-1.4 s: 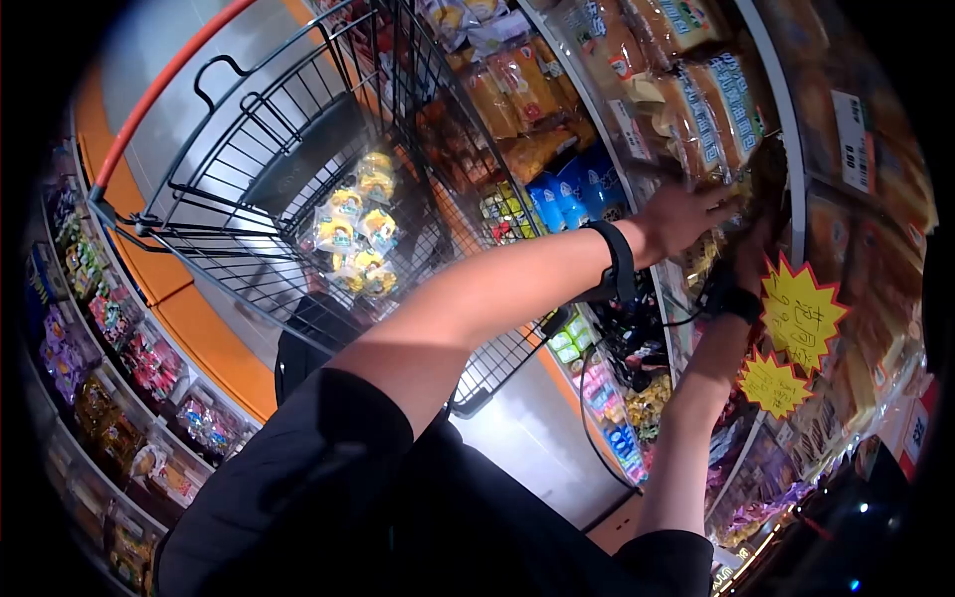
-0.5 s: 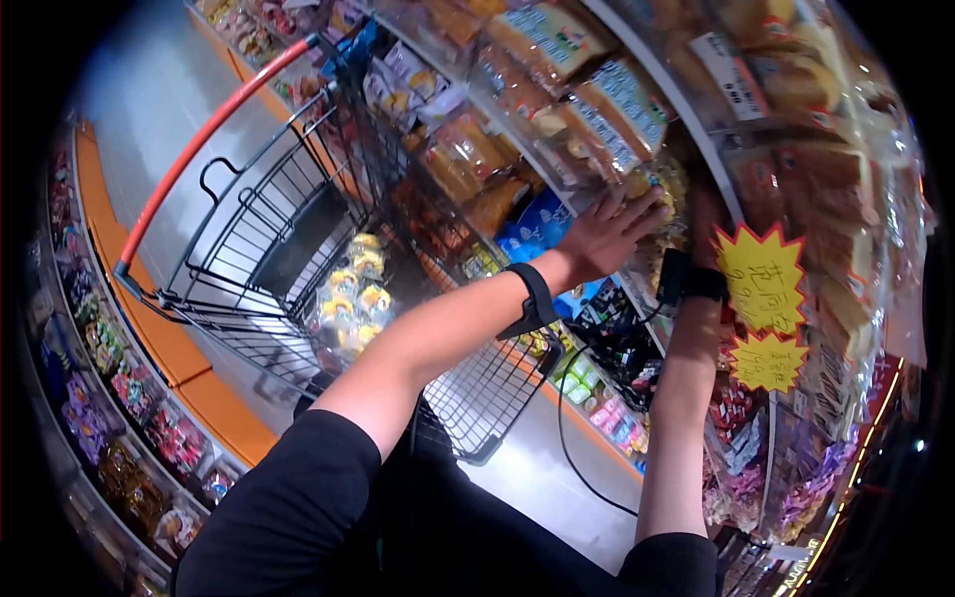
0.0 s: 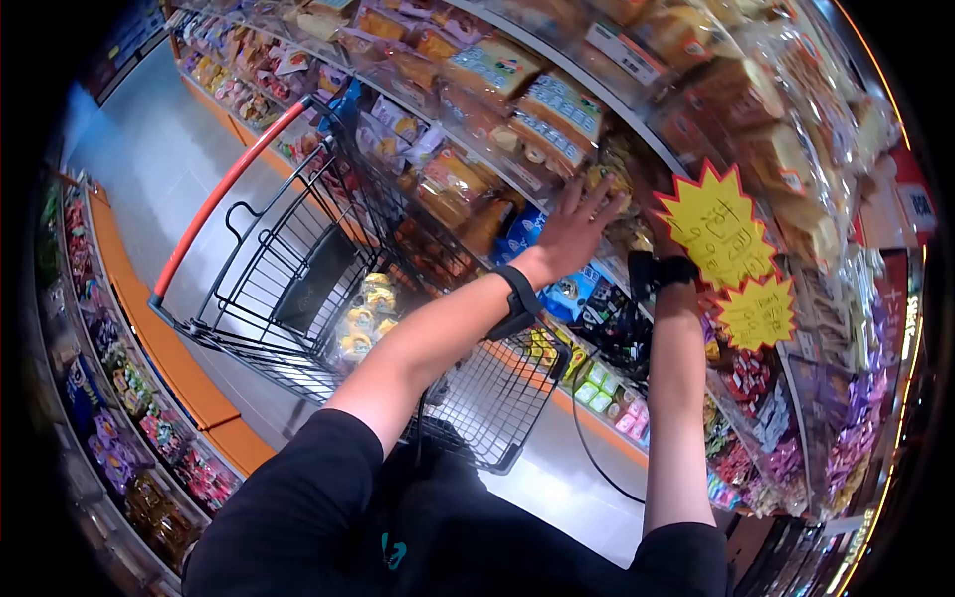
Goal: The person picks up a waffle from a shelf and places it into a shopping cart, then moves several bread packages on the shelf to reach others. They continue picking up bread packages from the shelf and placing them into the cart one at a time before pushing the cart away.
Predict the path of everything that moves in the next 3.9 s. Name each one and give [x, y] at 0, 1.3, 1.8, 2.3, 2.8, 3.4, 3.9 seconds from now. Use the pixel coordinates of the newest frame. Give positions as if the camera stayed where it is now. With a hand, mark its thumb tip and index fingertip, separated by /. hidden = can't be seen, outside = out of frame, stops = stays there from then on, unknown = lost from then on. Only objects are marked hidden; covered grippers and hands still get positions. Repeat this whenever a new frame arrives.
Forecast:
yellow waffle in clear wrapper: [378, 285] [378, 285] [378, 285] [378, 285] [378, 285] [380, 295] [401, 328]
left hand: [599, 232]/[623, 197] [597, 221]/[623, 183] [602, 221]/[617, 178] [478, 299]/[491, 276] [362, 327]/[356, 317] [370, 303]/[363, 288] [388, 329]/[381, 311]
right hand: [649, 196]/[659, 185] [632, 212]/[644, 201] [618, 208]/[631, 199] [550, 300]/[552, 298] [410, 337]/[416, 342] [373, 296]/[382, 293] [409, 322]/[399, 319]

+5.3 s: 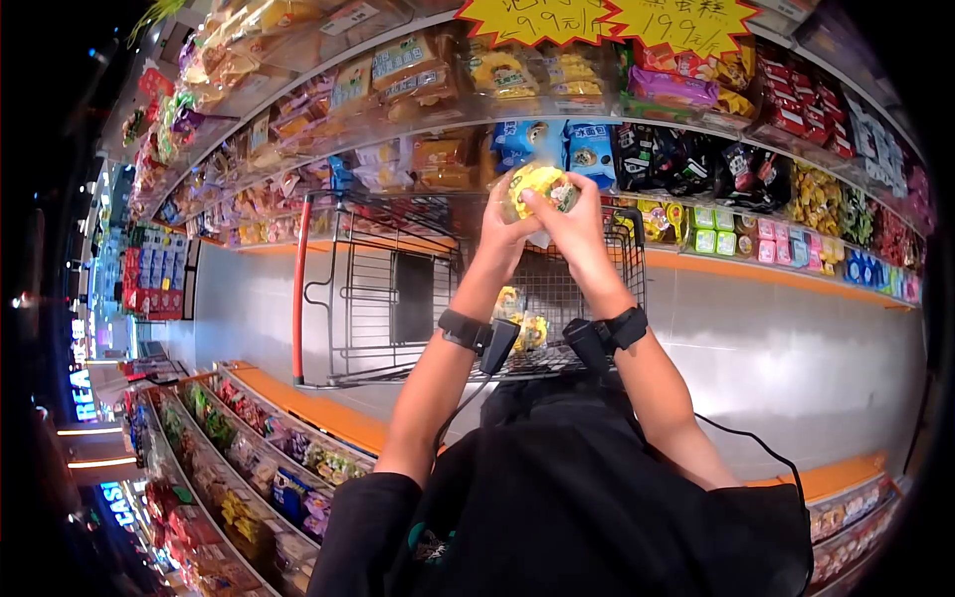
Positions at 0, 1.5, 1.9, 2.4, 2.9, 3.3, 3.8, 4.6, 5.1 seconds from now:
yellow waffle in clear wrapper: [539, 191] [558, 171] [572, 114] [565, 36] [565, 39] [568, 64] [570, 76] hidden hidden
left hand: [539, 214]/[518, 172] [510, 164]/[520, 153] [543, 106]/[537, 95] [539, 29]/[530, 20] [547, 45]/[546, 17] [550, 76]/[557, 48] [541, 99]/[541, 81] [479, 304]/[466, 297] [488, 310]/[476, 292]
right hand: [527, 196]/[567, 179] [581, 156]/[584, 153] [572, 115]/[597, 108] [566, 56]/[590, 48] [555, 37]/[563, 19] [549, 54]/[547, 41] [561, 59]/[566, 46] [502, 299]/[506, 282] [504, 306]/[515, 290]

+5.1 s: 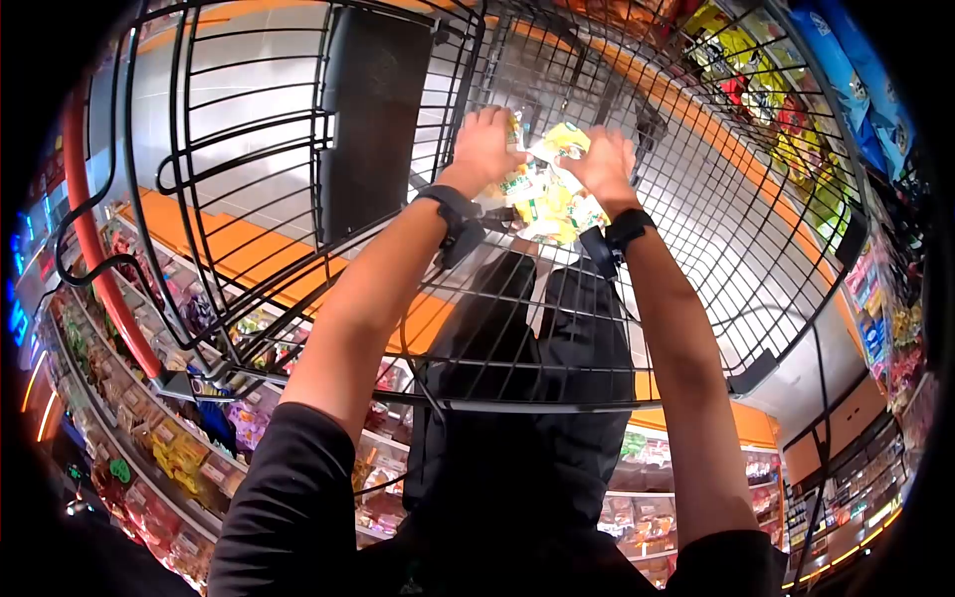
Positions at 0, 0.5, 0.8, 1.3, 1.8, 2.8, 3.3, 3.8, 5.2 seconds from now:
yellow waffle in clear wrapper: [566, 145] [660, 163] hidden hidden hidden hidden hidden hidden hidden
yellow waffle in clear wrapper: [504, 131] [504, 131] hidden hidden hidden hidden hidden [514, 147] [854, 309]
left hand: [527, 157]/[508, 113] [648, 143]/[645, 133] unknown
right hand: [564, 162]/[589, 137] [677, 171]/[705, 128] unknown

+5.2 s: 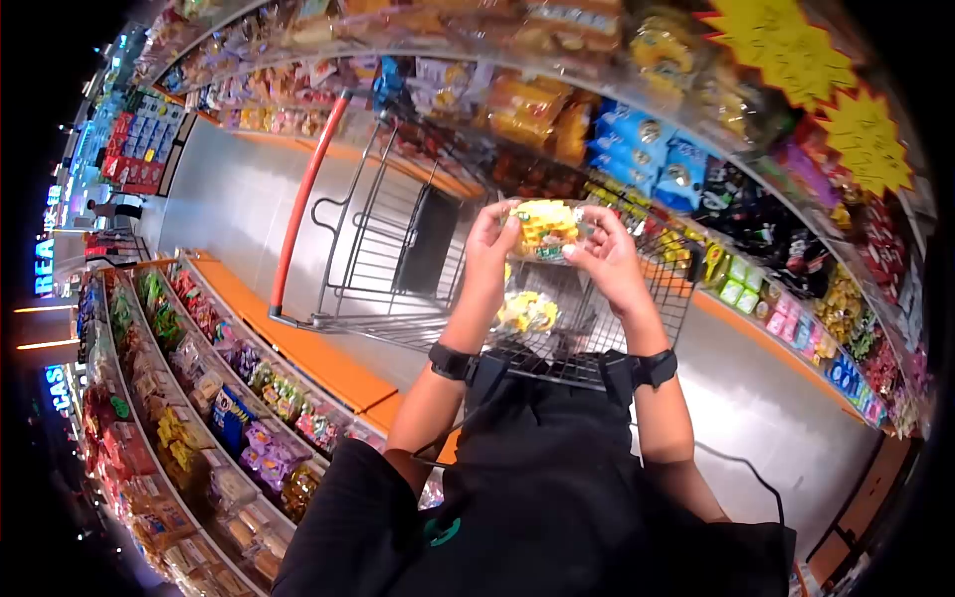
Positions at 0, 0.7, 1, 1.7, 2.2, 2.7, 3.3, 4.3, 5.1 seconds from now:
yellow waffle in clear wrapper: [548, 228] [589, 224] [645, 198] [703, 173] [751, 82] [749, 98] [744, 101] hidden hidden
left hand: [514, 216]/[517, 206] [536, 203]/[536, 187] [615, 191]/[613, 141] [667, 180]/[643, 128] [736, 119]/[727, 71] [739, 127]/[743, 72] [731, 113]/[745, 73] [698, 63]/[696, 63] [682, 49]/[693, 36]
right hand: [565, 251]/[576, 210] [619, 248]/[627, 209] [675, 237]/[681, 206] [723, 201]/[738, 168] [761, 94]/[774, 93] [759, 126]/[769, 99] [745, 106]/[753, 95] [737, 107]/[735, 92] [726, 92]/[726, 76]

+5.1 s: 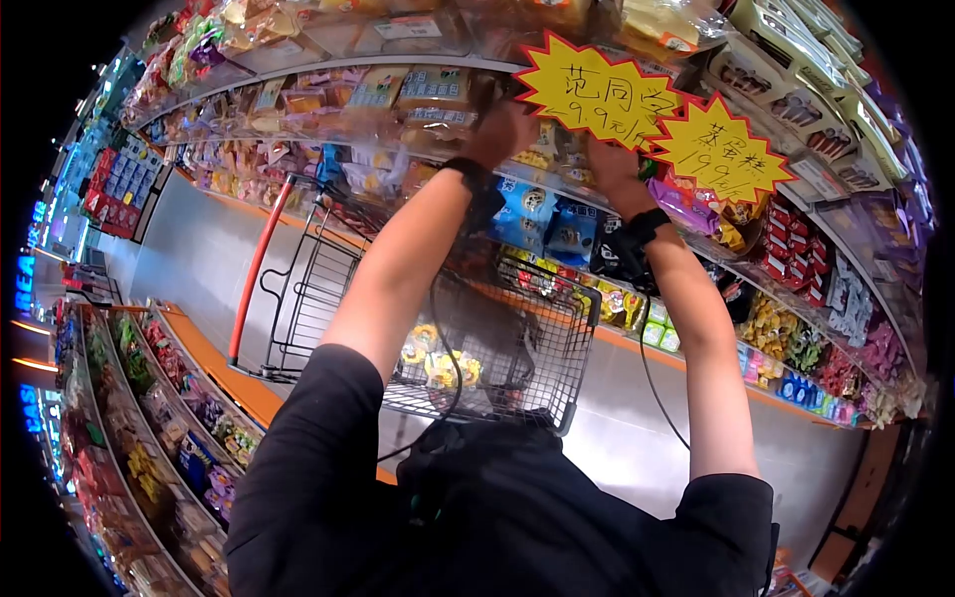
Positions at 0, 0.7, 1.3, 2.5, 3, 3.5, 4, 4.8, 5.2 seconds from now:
yellow waffle in clear wrapper: [419, 342] [419, 342] [419, 342] [419, 342] [419, 336] [419, 333] [425, 332] [491, 260] [568, 154]
yellow waffle in clear wrapper: hidden hidden hidden hidden hidden [443, 362] [450, 338] [543, 261] [629, 186]
left hand: [537, 123]/[547, 108] [547, 127]/[547, 113] [515, 127]/[525, 112] [469, 238]/[469, 220] [408, 301]/[404, 292] [416, 338]/[404, 327] [419, 333]/[412, 329] [487, 261]/[488, 244] [564, 157]/[548, 147]
right hand: [588, 151]/[590, 135] [588, 156]/[595, 139] [547, 143]/[564, 128] [511, 205]/[525, 196] [451, 276]/[457, 269] [440, 364]/[460, 345] [439, 341]/[459, 338] [539, 277]/[552, 242] [631, 209]/[646, 171]

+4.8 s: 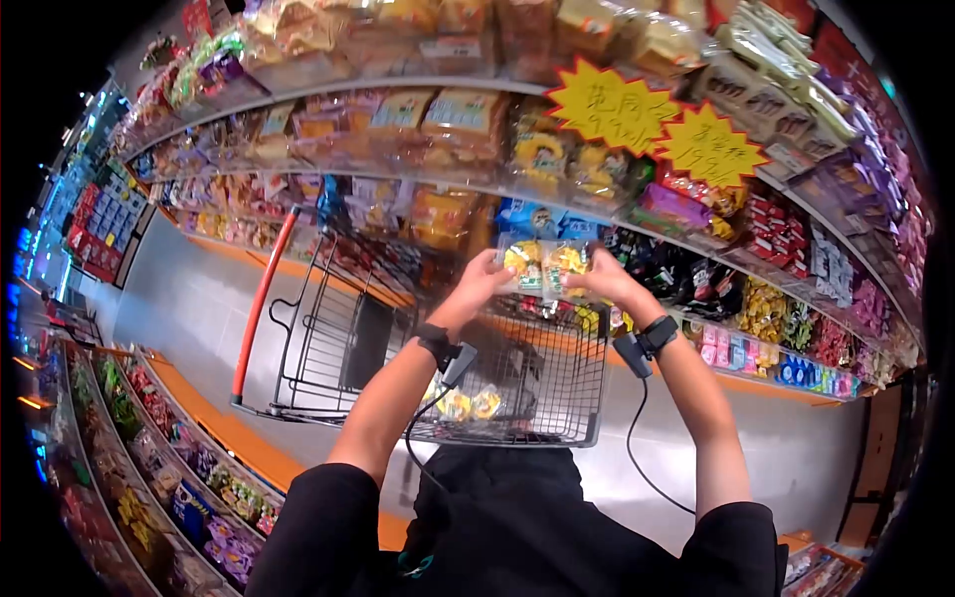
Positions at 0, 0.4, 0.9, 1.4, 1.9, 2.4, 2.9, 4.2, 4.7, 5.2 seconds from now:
yellow waffle in clear wrapper: [522, 264] [590, 161] [594, 152] [588, 142] [587, 144] [578, 146] [567, 148] [564, 149] [571, 152] [559, 153]
yellow waffle in clear wrapper: [566, 266] [640, 185] [620, 171] [605, 158] [600, 158] [597, 158] [596, 161] [602, 166] [601, 169] [594, 167]
left hand: [514, 269]/[511, 256] [576, 169]/[561, 162] [591, 154]/[579, 148] [589, 153]/[585, 140] [582, 148]/[586, 136] [590, 172]/[583, 152] [591, 169]/[585, 147] [597, 164]/[581, 139] [595, 164]/[585, 140] [585, 179]/[581, 158]
right hand: [564, 279]/[571, 248] [646, 204]/[652, 172] [639, 180]/[630, 155] [619, 162]/[619, 134] [616, 166]/[608, 142] [611, 166]/[604, 141] [602, 178]/[606, 156] [608, 180]/[615, 169] [605, 179]/[612, 163] [604, 182]/[608, 152]

